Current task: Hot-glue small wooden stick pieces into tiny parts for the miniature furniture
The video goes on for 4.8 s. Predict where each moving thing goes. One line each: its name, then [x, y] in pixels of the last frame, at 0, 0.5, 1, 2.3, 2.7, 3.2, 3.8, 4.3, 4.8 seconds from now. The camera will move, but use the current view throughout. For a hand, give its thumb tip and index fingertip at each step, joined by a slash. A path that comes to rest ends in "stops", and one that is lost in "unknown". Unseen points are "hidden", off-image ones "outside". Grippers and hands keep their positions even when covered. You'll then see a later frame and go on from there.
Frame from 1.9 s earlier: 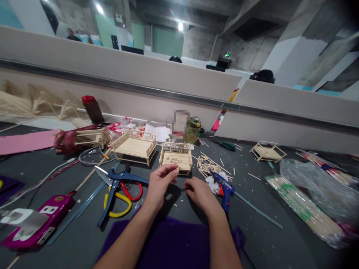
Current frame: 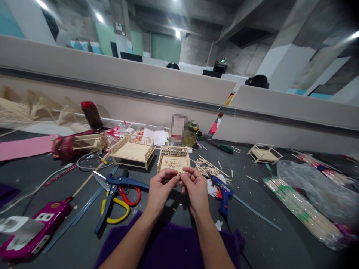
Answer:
blue hot glue gun: [224, 192] [224, 192] [224, 192] [224, 192] [224, 192] [224, 190] [228, 186] [230, 188] [235, 187]
right hand: [181, 173]/[184, 170] [181, 173]/[183, 171] [181, 174]/[181, 173] [181, 174]/[179, 175] [194, 171]/[192, 171] [222, 196]/[227, 204] [221, 193]/[227, 194] [226, 192]/[230, 195] [221, 189]/[222, 186]

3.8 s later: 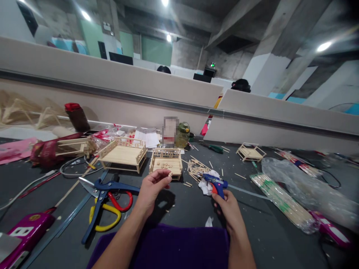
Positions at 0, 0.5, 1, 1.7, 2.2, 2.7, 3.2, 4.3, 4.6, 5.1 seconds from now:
blue hot glue gun: [218, 185] [219, 186] [224, 184] [197, 181] [196, 181] [196, 182] [197, 182] [216, 180] [217, 184] [211, 180]
right hand: [212, 191]/[218, 192] [216, 190]/[220, 193] [211, 188]/[212, 185] [190, 187]/[189, 186] [189, 187]/[190, 184] [190, 187]/[190, 184] [190, 187]/[191, 184] [208, 181]/[208, 194] [211, 182]/[211, 199] [208, 186]/[208, 191]

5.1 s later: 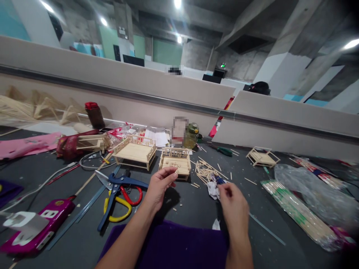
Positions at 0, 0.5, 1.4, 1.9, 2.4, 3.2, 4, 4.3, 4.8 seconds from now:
blue hot glue gun: [220, 182] [227, 195] [227, 195] [227, 195] [227, 195] [227, 195] [227, 195] [227, 195] [224, 184]
tiny wooden stick assembly: [177, 171] [176, 172] [187, 182] [187, 182] [182, 177] stops
left hand: [178, 174]/[176, 169] [178, 175]/[176, 170] [188, 185]/[187, 181] [189, 186]/[187, 181] [185, 181]/[182, 176] [183, 179]/[180, 175] [185, 181]/[181, 177] [186, 182]/[182, 178] [185, 179]/[181, 176]
right hand: [217, 187]/[216, 192] [176, 208]/[176, 211] [192, 183]/[189, 186] [192, 184]/[189, 185] [187, 198]/[184, 200] [191, 192]/[192, 201] [189, 191]/[187, 193] [192, 191]/[190, 194] [224, 188]/[222, 193]

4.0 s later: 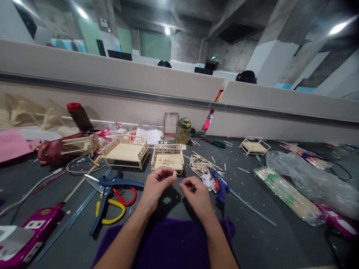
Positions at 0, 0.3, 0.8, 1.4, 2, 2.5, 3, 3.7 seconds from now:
blue hot glue gun: [221, 186] [221, 186] [217, 176] [225, 176] [224, 177] [224, 177] [225, 176] [226, 174]
right hand: [183, 186]/[181, 188] [186, 185]/[184, 189] [217, 179]/[216, 185] [219, 182]/[223, 184] unknown

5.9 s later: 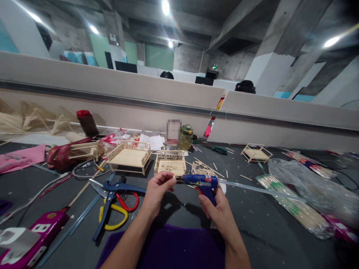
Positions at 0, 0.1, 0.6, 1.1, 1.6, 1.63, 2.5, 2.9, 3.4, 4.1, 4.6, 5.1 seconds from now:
blue hot glue gun: [205, 184] [205, 184] [206, 183] [205, 183] [227, 181] [228, 182] [226, 194] stops
tiny wooden stick assembly: [174, 177] [174, 176] [175, 177] [175, 177] [175, 177] [175, 177] [176, 177] [179, 178] [184, 184] stops
left hand: [176, 180]/[173, 177] [176, 180]/[173, 177] [176, 179]/[173, 176] [177, 180]/[174, 177] [177, 179]/[174, 176] [177, 179]/[174, 176] [177, 180]/[174, 176] [180, 182]/[177, 179] [186, 187]/[183, 184] stops

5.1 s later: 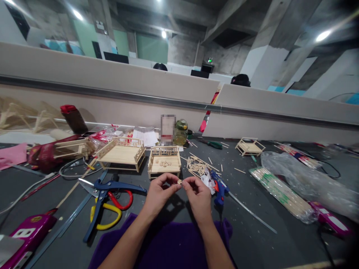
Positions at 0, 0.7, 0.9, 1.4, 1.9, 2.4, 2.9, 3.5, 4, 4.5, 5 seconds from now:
left hand: [182, 185]/[178, 182] [182, 185]/[178, 182] [181, 185]/[178, 182] [180, 184]/[178, 182] [182, 185]/[181, 183] [181, 183]/[180, 181] [180, 181]/[177, 182] [180, 182]/[178, 183] [181, 182]/[178, 184] [180, 182]/[179, 181] [176, 180]/[177, 178]

